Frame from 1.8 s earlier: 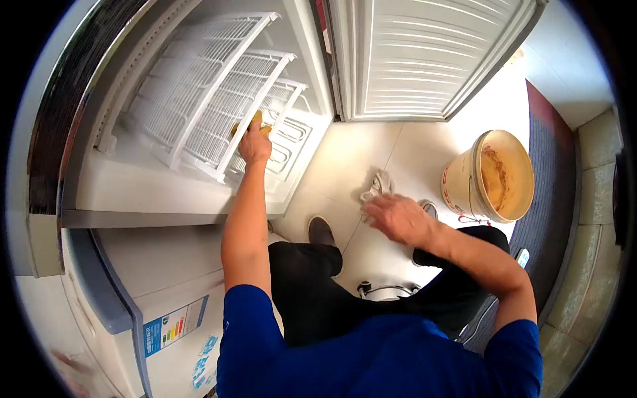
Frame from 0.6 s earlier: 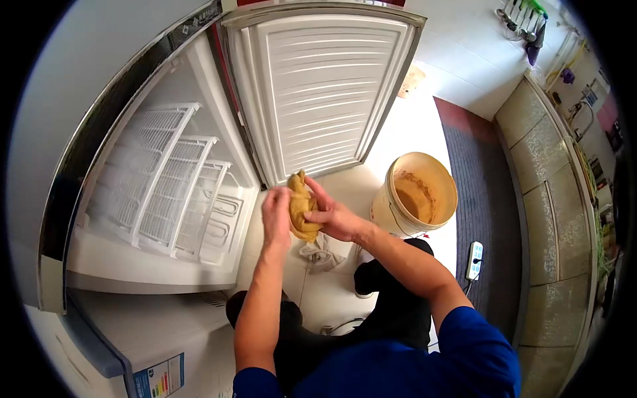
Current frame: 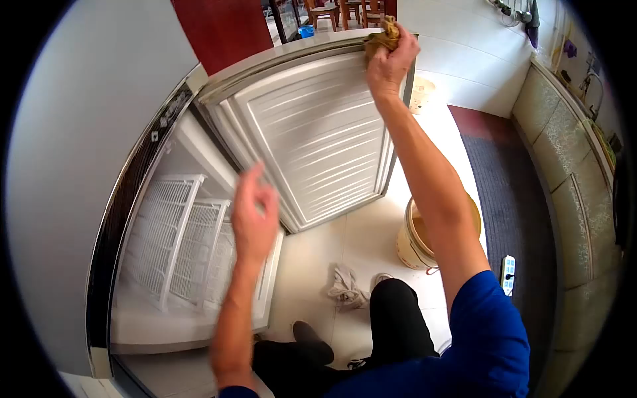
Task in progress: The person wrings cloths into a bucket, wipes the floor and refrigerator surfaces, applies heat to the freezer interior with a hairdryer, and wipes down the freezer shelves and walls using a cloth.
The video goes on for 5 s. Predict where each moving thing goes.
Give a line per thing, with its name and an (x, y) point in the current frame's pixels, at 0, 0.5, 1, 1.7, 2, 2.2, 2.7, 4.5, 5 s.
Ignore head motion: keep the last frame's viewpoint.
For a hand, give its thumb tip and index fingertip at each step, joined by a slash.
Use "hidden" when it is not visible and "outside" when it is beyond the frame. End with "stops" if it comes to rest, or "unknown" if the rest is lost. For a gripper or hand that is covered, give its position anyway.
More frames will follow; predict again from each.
yellow cloth: (383, 38) (290, 96) (390, 90) (301, 154) (371, 160) (324, 190) (324, 205) hidden (314, 231)
white ribbed freezer door: (317, 134) (326, 121) (315, 121) (316, 122) (307, 129) (306, 131) (300, 137) hidden (331, 169)
left hand: (271, 191)/(259, 165) (271, 44)/(269, 46) (271, 44)/(272, 46) (273, 42)/(271, 45) (271, 42)/(268, 42) (263, 40)/(262, 39) (258, 39)/(254, 31) unknown
right hand: (388, 45)/(394, 24) (279, 125)/(266, 118) (387, 97)/(389, 84) (290, 166)/(284, 158) (356, 165)/(370, 151) (316, 191)/(335, 179) (315, 205)/(328, 203) unknown

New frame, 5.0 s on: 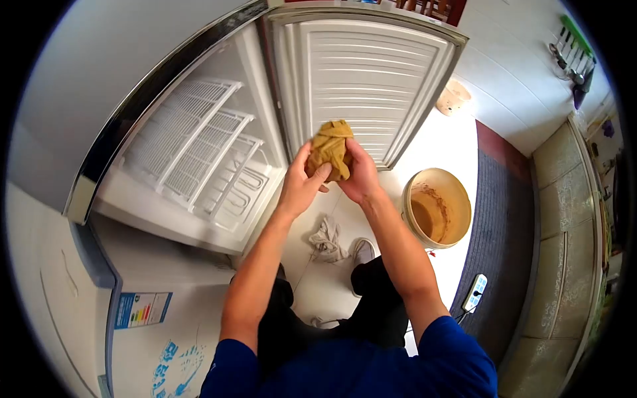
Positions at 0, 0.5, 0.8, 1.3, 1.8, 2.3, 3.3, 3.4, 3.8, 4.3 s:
yellow cloth: (330, 149) (314, 190) (275, 178) (313, 157) (303, 183) (311, 193) (283, 242) (289, 243) (307, 225) (279, 199)
black hairdryer: hidden hidden hidden hidden hidden (421, 358) (409, 363) (428, 356) (504, 260) (299, 121)
left hand: (321, 159)/(323, 146) (295, 182)/(296, 180) (260, 160)/(273, 158) (290, 171)/(288, 167) (297, 175)/(317, 175) (299, 174)/(310, 174) (264, 213)/(280, 220) (275, 213)/(291, 222) (297, 195)/(315, 209) (249, 186)/(272, 183)
right hand: (348, 140)/(334, 133) (325, 160)/(326, 155) (301, 158)/(289, 165) (326, 146)/(309, 149) (311, 192)/(312, 162) (476, 292)/(473, 284) (395, 372)/(397, 375) (413, 366)/(417, 366) (470, 267)/(473, 252) (272, 150)/(277, 155)

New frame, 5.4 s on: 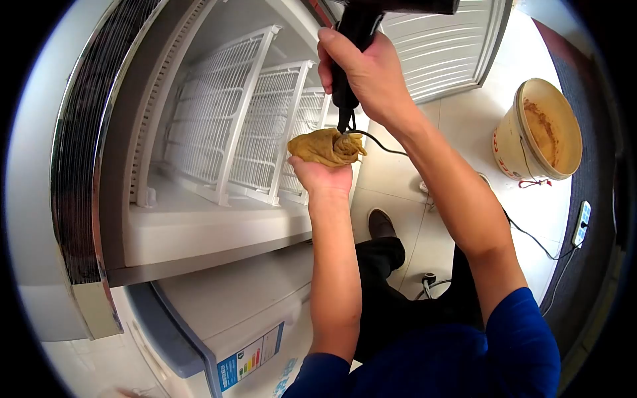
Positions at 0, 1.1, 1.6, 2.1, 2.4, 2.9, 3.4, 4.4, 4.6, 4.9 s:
yellow cloth: (326, 146) (316, 146) (290, 149) (284, 156) (298, 147) (306, 147) (294, 152) (303, 162) (317, 152) (337, 138)
black hairdryer: (366, 12) (328, 30) (331, 76) (291, 100) (309, 62) (324, 31) (301, 43) (293, 48) (271, 57) (232, 69)
left hand: (289, 155)/(314, 128) (288, 150)/(311, 124) (269, 146)/(299, 115) (269, 154)/(294, 133) (274, 152)/(295, 126) (274, 156)/(294, 129) (280, 149)/(295, 129) (286, 144)/(300, 126) (281, 146)/(294, 131) (281, 149)/(294, 134)
right hand: (320, 34)/(326, 58) (300, 65)/(310, 88) (300, 162)/(314, 165) (294, 185)/(293, 172) (299, 131)/(314, 132) (304, 88)/(321, 87) (283, 118)/(300, 132) (292, 67)/(287, 81) (279, 86)/(277, 101) (259, 117)/(266, 136)

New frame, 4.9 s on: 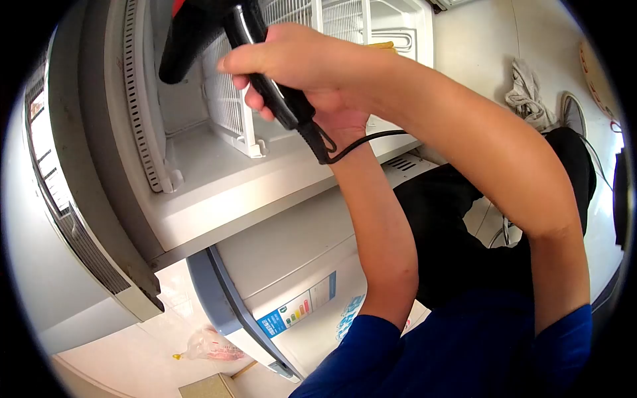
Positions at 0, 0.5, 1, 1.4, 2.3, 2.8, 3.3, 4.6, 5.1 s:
yellow cloth: (378, 47) (364, 54) (384, 46) (338, 83) (333, 69) (344, 74) (336, 68) (296, 84) (285, 90)
black hairdryer: (211, 20) (202, 37) (256, 2) outside outside (214, 37) (212, 56) (285, 41) (305, 79)
left hand: (310, 76)/(321, 55) (312, 74)/(324, 55) (311, 71)/(324, 52) (310, 62)/(320, 42) (299, 79)/(314, 50) (295, 74)/(309, 47) (293, 75)/(306, 46) (284, 84)/(288, 48) (279, 96)/(290, 58)
right hand: (223, 71)/(245, 87) (232, 112)/(256, 118) (243, 42)/(255, 57) outside/(260, 19) outside (272, 18)/outside (282, 12)/outside (350, 11)/outside (361, 58)/(345, 37)

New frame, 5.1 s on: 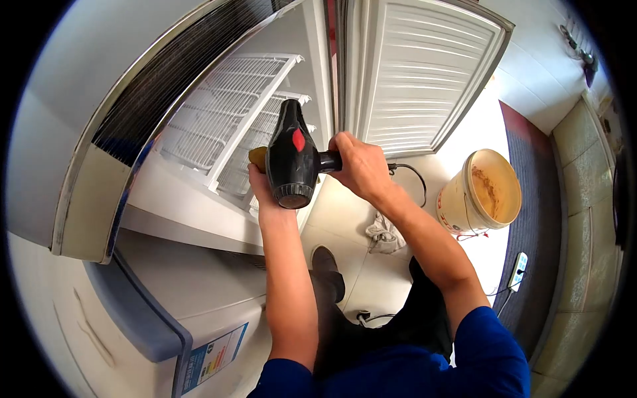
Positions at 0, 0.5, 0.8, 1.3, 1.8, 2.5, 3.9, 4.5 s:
yellow cloth: (259, 157) (264, 161) (320, 173) (317, 175) (322, 172) (322, 172) (299, 178) (327, 181)
black hairdryer: (293, 157) (292, 140) (291, 133) (298, 125) (294, 140) (296, 142) (299, 123) (306, 111)
left hand: (251, 158)/(279, 140) (259, 163)/(283, 139) (282, 149)/(297, 140) (282, 158)/(299, 143) (278, 150)/(292, 136) (267, 157)/(287, 134) (267, 166)/(286, 146) (299, 177)/(319, 162)
right hand: (331, 163)/(337, 148) (329, 147)/(335, 136) (326, 140)/(334, 129) (324, 142)/(336, 126) (328, 151)/(335, 135) (329, 149)/(338, 138) (322, 141)/(337, 127) (322, 137)/(337, 119)

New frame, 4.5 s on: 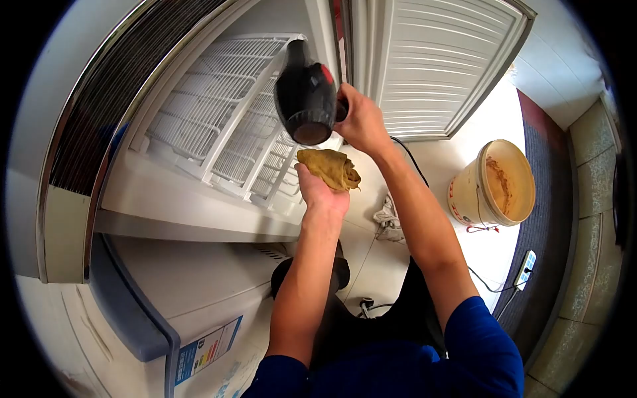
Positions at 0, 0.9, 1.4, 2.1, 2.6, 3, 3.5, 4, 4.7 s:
yellow cloth: (329, 168) (299, 173) (310, 174) (311, 170) (368, 187) (378, 241) (377, 235) stops
black hairdryer: (306, 96) (297, 128) (297, 129) (303, 125) (333, 94) (305, 134) (302, 132) (300, 140) (304, 139)
left hand: (300, 164)/(322, 148) (267, 166)/(286, 144) (276, 162)/(296, 142) (282, 160)/(301, 141) (341, 149)/(368, 159) (371, 204)/(384, 222) (367, 204)/(380, 215) (373, 207)/(389, 219) (376, 203)/(391, 217)
right hand: (323, 123)/(340, 104) (317, 153)/(334, 135) (322, 151)/(337, 134) (322, 148)/(340, 133) (324, 133)/(336, 125) (315, 172)/(325, 178) (314, 152)/(323, 176) (313, 163)/(322, 187) (315, 173)/(325, 191)

